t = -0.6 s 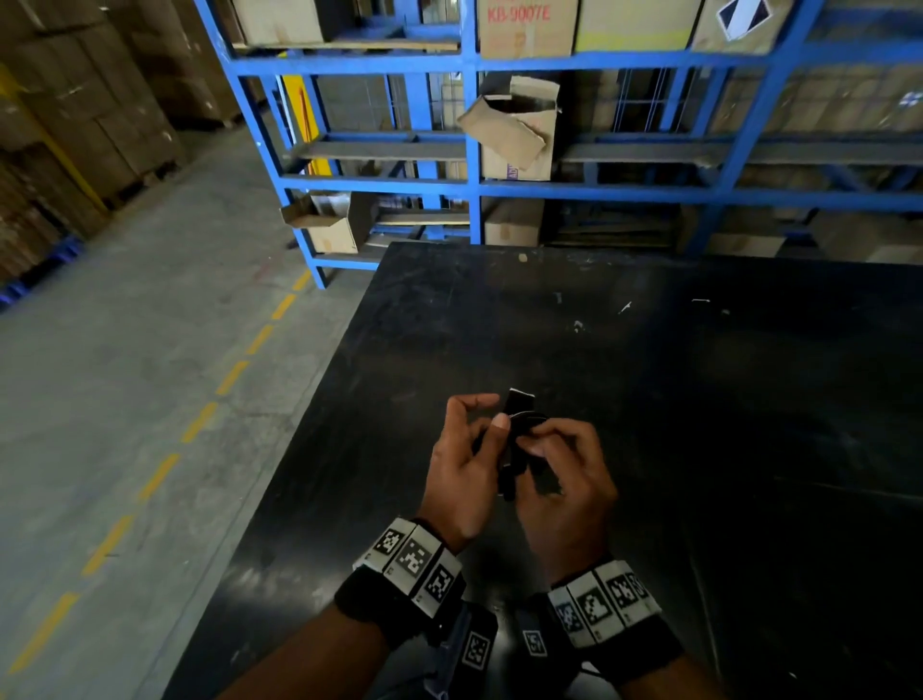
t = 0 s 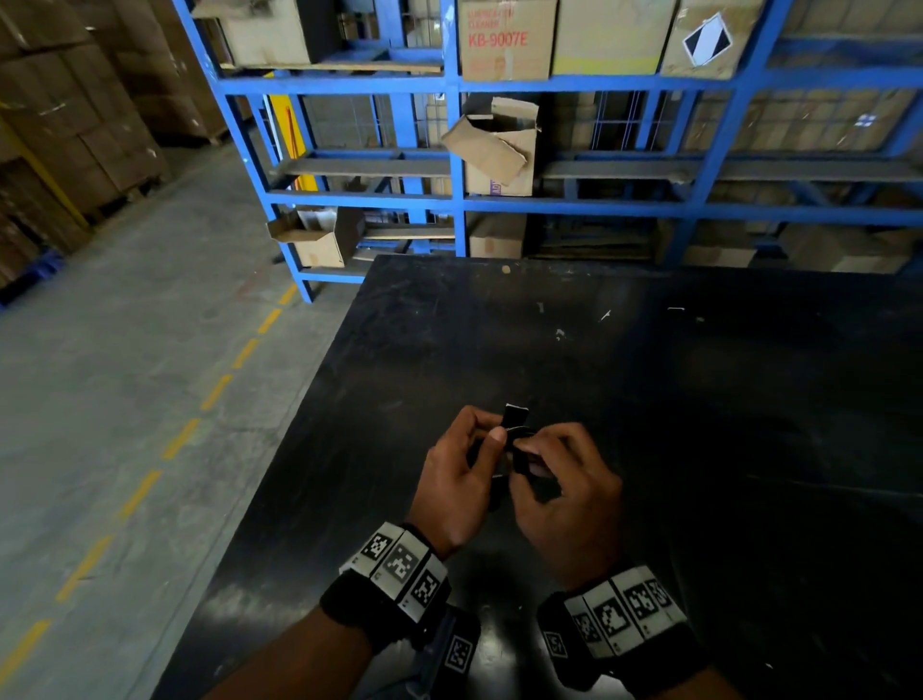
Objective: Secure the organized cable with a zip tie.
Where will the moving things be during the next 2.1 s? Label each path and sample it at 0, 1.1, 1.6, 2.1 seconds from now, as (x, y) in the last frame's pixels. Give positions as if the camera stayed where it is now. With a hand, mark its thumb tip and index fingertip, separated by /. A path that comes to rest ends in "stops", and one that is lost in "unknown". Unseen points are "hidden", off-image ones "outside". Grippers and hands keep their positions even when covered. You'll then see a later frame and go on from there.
coiled black cable: (513, 452) (523, 470) (522, 469) (509, 502)
left hand: (496, 429)/(506, 432) (511, 466)/(500, 442) (477, 473)/(477, 462) (479, 506)/(475, 496)
right hand: (517, 466)/(516, 453) (555, 450)/(564, 433) (557, 472)/(567, 460) (542, 514)/(541, 499)

